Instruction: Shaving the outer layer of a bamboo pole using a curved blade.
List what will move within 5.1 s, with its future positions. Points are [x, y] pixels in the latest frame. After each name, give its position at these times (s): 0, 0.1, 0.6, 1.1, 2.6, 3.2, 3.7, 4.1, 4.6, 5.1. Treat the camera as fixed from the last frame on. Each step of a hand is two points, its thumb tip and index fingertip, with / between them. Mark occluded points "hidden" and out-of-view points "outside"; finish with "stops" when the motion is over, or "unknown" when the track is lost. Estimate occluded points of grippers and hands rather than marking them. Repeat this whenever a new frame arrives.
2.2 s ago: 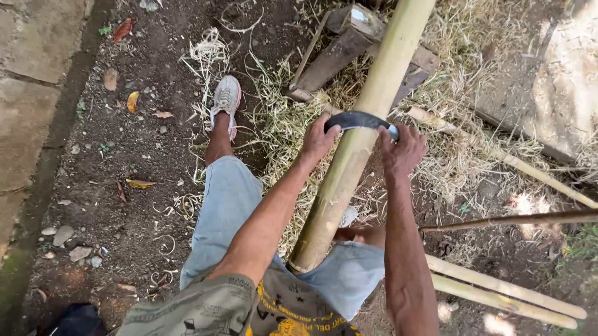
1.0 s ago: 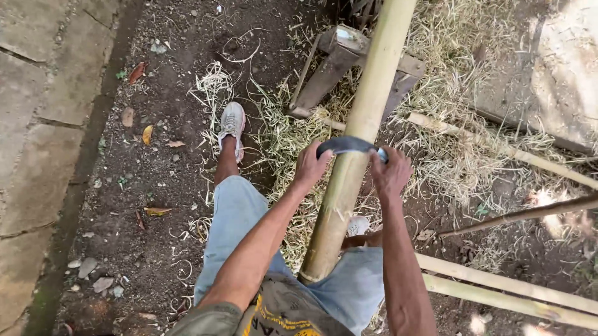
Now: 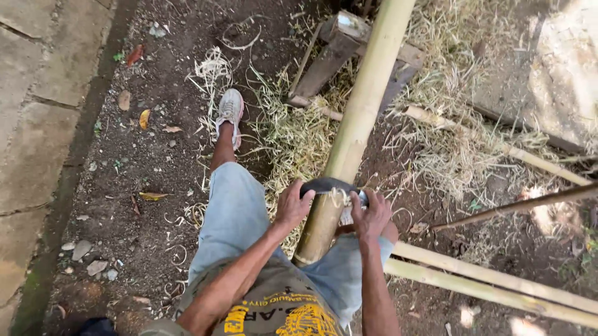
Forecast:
curved blade: [333, 185] [335, 179] [355, 111] [342, 142] [332, 168] [349, 141] [348, 148] [331, 198] [335, 157] [330, 182]
left hand: [313, 193]/[304, 192] [315, 184]/[307, 180] [334, 117]/[332, 113] [323, 147]/[315, 147] [312, 175]/[306, 177] [330, 149]/[321, 149] [328, 156]/[319, 154] [311, 202]/[301, 201] [315, 163]/[309, 165] [311, 191]/[302, 189]
right hand: [353, 197]/[365, 195] [355, 187]/[367, 185] [375, 121]/[385, 126] [362, 154]/[371, 158] [354, 174]/[363, 175] [369, 147]/[379, 147] [367, 159]/[375, 161] [351, 203]/[362, 199] [355, 164]/[364, 165] [348, 191]/[358, 187]

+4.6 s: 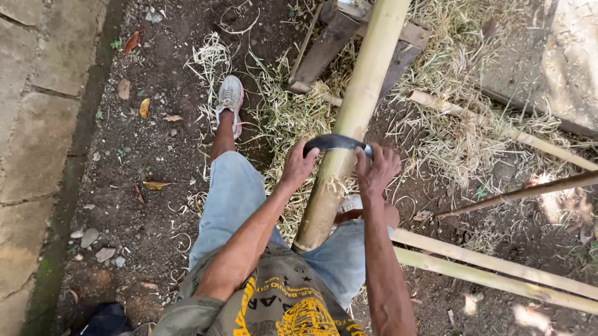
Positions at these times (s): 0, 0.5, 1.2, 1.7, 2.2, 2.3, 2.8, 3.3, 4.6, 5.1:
curved blade: [337, 141] [333, 167] [357, 114] [335, 171] [362, 106] [362, 105] [334, 171] [343, 137] [353, 152] [372, 100]
left hand: [317, 148]/[311, 150] [312, 176]/[304, 174] [337, 120]/[328, 118] [315, 179]/[304, 178] [340, 113]/[333, 112] [342, 111]/[333, 108] [315, 175]/[306, 174] [323, 145]/[314, 148] [333, 158]/[322, 159] [351, 107]/[344, 106]
right hand: [358, 149]/[368, 149] [351, 176]/[362, 172] [376, 121]/[384, 125] [354, 181]/[365, 177] [376, 116]/[385, 121] [378, 115]/[383, 119] [356, 182]/[364, 176] [362, 144]/[374, 144] [373, 159]/[382, 159] [389, 110]/[395, 114]

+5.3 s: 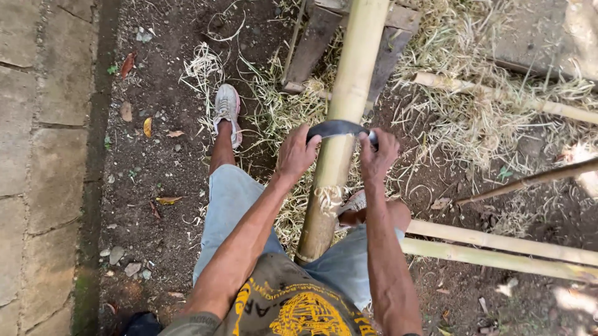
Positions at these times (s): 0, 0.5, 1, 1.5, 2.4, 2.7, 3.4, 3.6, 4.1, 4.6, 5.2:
curved blade: [341, 127] [331, 174] [350, 106] [331, 182] [385, 175] [358, 198] [343, 149] [346, 144] [347, 128] [345, 130] [350, 118]
thick bamboo pole: [339, 136] [339, 136] [339, 136] [339, 136] [352, 98] [355, 90] [354, 70] [351, 77] [340, 87] [334, 97] [321, 104]
left hand: [319, 136]/[311, 136] [309, 183]/[299, 182] [326, 115]/[318, 115] [309, 183]/[302, 184] [328, 245]/[303, 210] [333, 241]/[305, 215] [337, 230]/[312, 203] [332, 231]/[306, 207] [331, 225]/[304, 202] [333, 227]/[308, 205] [312, 121]/[306, 104]
right hand: [362, 134]/[369, 134] [350, 182]/[359, 175] [369, 116]/[376, 114] [356, 184]/[362, 180] [367, 202]/[359, 210] [348, 197]/[351, 205] [326, 184]/[339, 191] [326, 180]/[339, 187] [331, 168]/[340, 178] [329, 169]/[338, 172] [378, 149]/[389, 157]

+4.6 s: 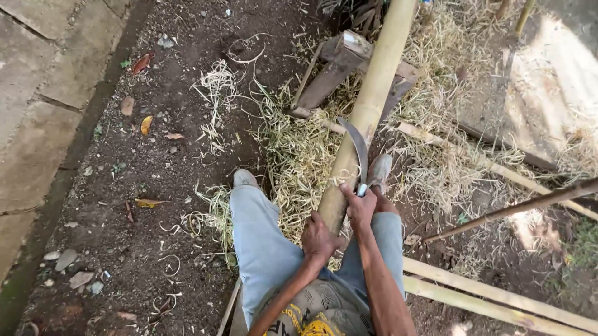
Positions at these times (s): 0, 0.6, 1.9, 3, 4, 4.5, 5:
curved blade: [361, 152] [367, 143] [352, 176] [349, 177] [360, 126] [346, 179] [368, 120]
left hand: [340, 240]/[317, 217] [339, 138]/[335, 124] [334, 181]/[330, 178] [330, 180]/[326, 181] [340, 129]/[338, 134] [330, 183]/[322, 185] [349, 121]/[344, 124]
right hand: [343, 185]/[348, 190] [385, 173]/[392, 182] [364, 183]/[378, 185] [359, 184]/[373, 188] [379, 137]/[388, 145] [363, 190]/[371, 186] [387, 135]/[394, 144]

